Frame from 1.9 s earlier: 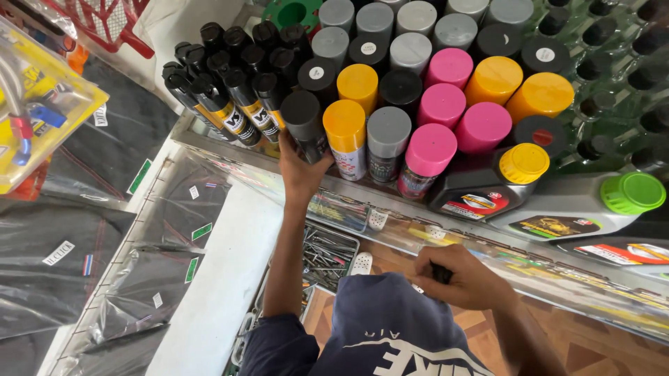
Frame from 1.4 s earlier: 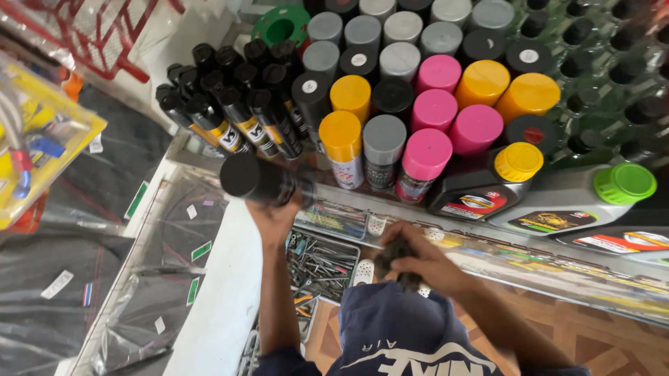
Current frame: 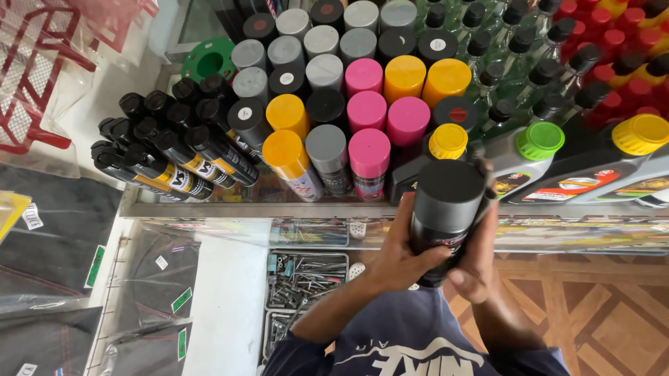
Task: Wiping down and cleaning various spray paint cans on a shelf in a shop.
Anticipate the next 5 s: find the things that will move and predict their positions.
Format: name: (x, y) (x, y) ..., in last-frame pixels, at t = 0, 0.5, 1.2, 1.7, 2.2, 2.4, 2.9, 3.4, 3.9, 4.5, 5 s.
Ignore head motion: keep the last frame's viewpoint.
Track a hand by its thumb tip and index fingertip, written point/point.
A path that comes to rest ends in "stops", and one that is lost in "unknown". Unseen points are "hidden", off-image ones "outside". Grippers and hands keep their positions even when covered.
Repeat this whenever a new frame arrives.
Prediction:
black spray paint can with plain cap: (443, 219) (456, 222) (444, 210) (448, 218) (442, 219) (422, 213) (416, 214) (403, 210) (429, 203) (456, 224) (472, 218)
dark wiping rag: (485, 193) (500, 200) (477, 215) (490, 204) (482, 206) hidden hidden hidden (465, 207) (495, 203) (511, 195)
left hand: (448, 252)/(428, 190) (451, 250)/(444, 200) (455, 252)/(434, 189) (446, 254)/(437, 198) (444, 260)/(433, 199) (421, 244)/(412, 189) (421, 248)/(401, 190) (405, 240)/(393, 192) (451, 254)/(411, 196) (478, 269)/(423, 211) (467, 257)/(446, 206)
right hand: (456, 250)/(460, 180) (431, 272)/(499, 190) (439, 277)/(484, 204) (438, 287)/(489, 195) (440, 286)/(481, 194) (415, 293)/(451, 224) (411, 286)/(440, 218) (399, 293)/(435, 214) (415, 253)/(469, 203) (473, 301)/(497, 219) (465, 279)/(513, 205)

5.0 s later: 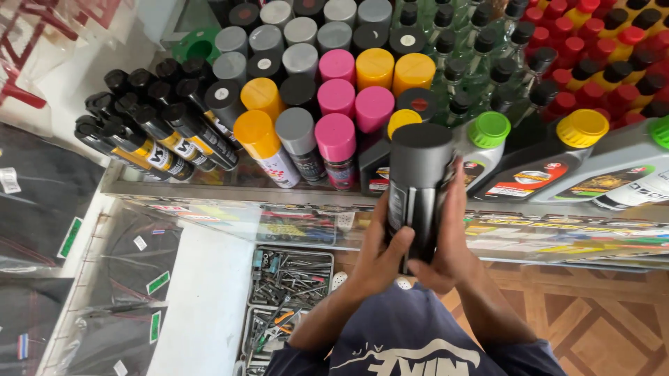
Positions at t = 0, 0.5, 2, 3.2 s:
black spray paint can with plain cap: (417, 196) (365, 192) (413, 216) (350, 240)
dark wiping rag: (451, 175) (397, 198) hidden (379, 280)
left hand: (409, 231)/(398, 186) (358, 236)/(357, 183) (436, 250)/(396, 206) (370, 266)/(344, 221)
right hand: (410, 254)/(448, 183) (353, 263)/(396, 190) (420, 278)/(433, 194) (356, 337)/(367, 273)

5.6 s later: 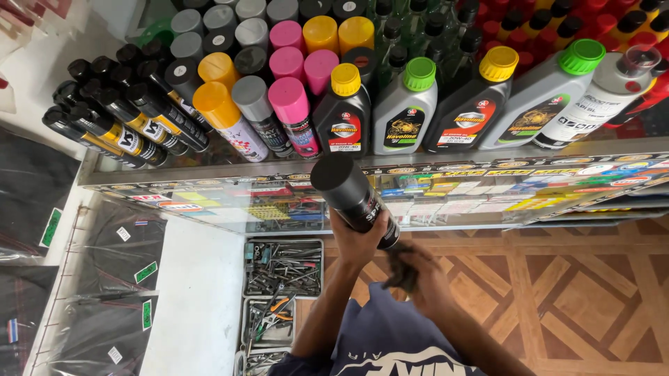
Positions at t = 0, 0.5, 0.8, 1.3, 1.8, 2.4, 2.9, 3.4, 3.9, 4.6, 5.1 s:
black spray paint can with plain cap: (355, 201) (417, 236) (398, 228) (408, 242) (364, 231) (362, 245) (363, 250) (352, 230) (318, 227) (164, 143) (154, 109)
dark wiping rag: (400, 270) (404, 184) (399, 163) (400, 197) (444, 215) (374, 210) (391, 218) (418, 252) (352, 212) (188, 113) (132, 76)
left hand: (385, 216)/(354, 190) (426, 269)/(420, 229) (413, 247)/(396, 225) (421, 276)/(408, 236) (378, 255)/(359, 209) (382, 273)/(367, 230) (381, 277)/(369, 232) (378, 246)/(354, 216) (338, 237)/(309, 211) (192, 164)/(168, 140) (189, 133)/(166, 102)
right hand: (408, 255)/(397, 241) (439, 229)/(407, 174) (405, 206)/(409, 166) (410, 246)/(408, 204) (447, 213)/(438, 212) (374, 220)/(357, 196) (375, 226)/(368, 207) (439, 213)/(437, 223) (391, 244)/(397, 248) (180, 138)/(155, 108) (139, 101)/(140, 81)

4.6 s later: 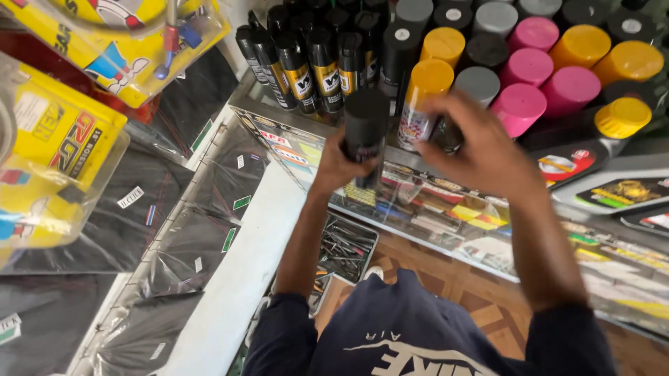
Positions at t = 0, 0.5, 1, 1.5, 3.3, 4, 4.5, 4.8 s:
black spray paint can with plain cap: (366, 136) (376, 99) (378, 97) (381, 99) (390, 111) stops
black spray paint can with white sticker on cap: (398, 57) (398, 57) (398, 57) (398, 57) hidden (441, 235) (620, 335) (644, 366)
dark wiping rag: (447, 136) (394, 67) (405, 43) (416, 20) hidden (457, 309) outside outside
left hand: (382, 168)/(372, 135) (385, 131)/(381, 93) (387, 126)/(378, 91) (385, 125)/(373, 91) (412, 97)/(354, 40) (473, 278)/(463, 245) outside/(657, 356) outside
right hand: (419, 155)/(418, 117) (388, 96)/(394, 74) (389, 93)/(397, 71) (411, 35)/(402, 7) unknown

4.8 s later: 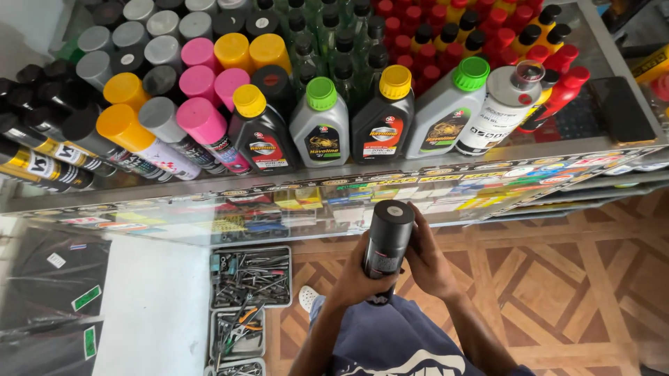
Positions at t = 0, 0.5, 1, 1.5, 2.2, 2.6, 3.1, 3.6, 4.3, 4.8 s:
black spray paint can with white sticker on cap: (386, 249) (358, 257) (308, 255) (288, 237) (290, 245) (310, 251) (325, 254) (303, 257) (253, 265) (307, 264)
dark wiping rag: (414, 240) (388, 246) (342, 255) (352, 230) (327, 244) (347, 255) (363, 259) (330, 263) (299, 282) (351, 271)
left hand: (401, 281)/(387, 230) (370, 286)/(363, 254) (328, 290)/(321, 265) (315, 271)/(307, 247) (313, 269)/(301, 243) (330, 286)/(323, 257) (340, 289)/(337, 258) (309, 292)/(309, 263) (257, 303)/(264, 264) (309, 302)/(314, 258)
right hand: (402, 249)/(407, 206) (383, 254)/(381, 208) (340, 256)/(334, 241) (369, 221)/(362, 223) (340, 239)/(336, 237) (348, 256)/(352, 247) (366, 251)/(355, 250) (327, 249)/(321, 255) (305, 271)/(315, 266) (347, 293)/(338, 260)

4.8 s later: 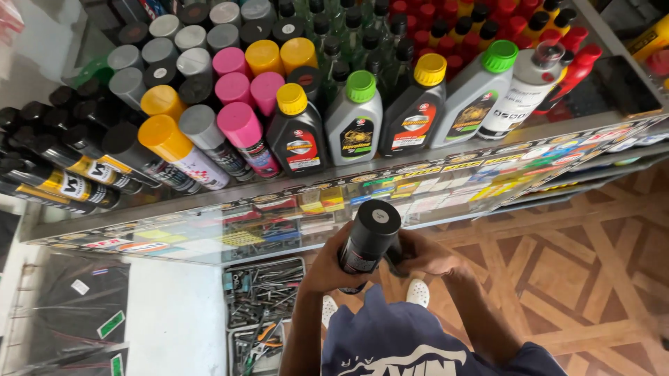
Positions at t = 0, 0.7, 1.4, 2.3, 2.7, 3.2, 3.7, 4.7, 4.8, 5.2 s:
black spray paint can with white sticker on cap: (366, 244) (392, 218) (407, 233) (390, 223) (383, 223) (374, 218) (381, 220) (395, 223) (374, 219) (391, 220)
dark wiping rag: (396, 254) (436, 224) (426, 223) (412, 224) (404, 247) (399, 255) (402, 240) (404, 210) (389, 236) (397, 208)
left hand: (372, 281)/(371, 239) (385, 227)/(396, 224) (404, 243)/(396, 219) (400, 232)/(386, 213) (391, 234)/(379, 212) (391, 225)/(360, 204) (385, 222)/(370, 210) (386, 227)/(380, 213) (376, 219)/(364, 210) (384, 226)/(377, 208)
right hand: (395, 276)/(382, 245) (419, 260)/(424, 219) (423, 238)/(424, 199) (401, 242)/(404, 203) (401, 263)/(406, 220) (395, 272)/(402, 227) (397, 255)/(404, 209) (398, 232)/(405, 186) (385, 253)/(391, 207) (397, 230)/(403, 185)

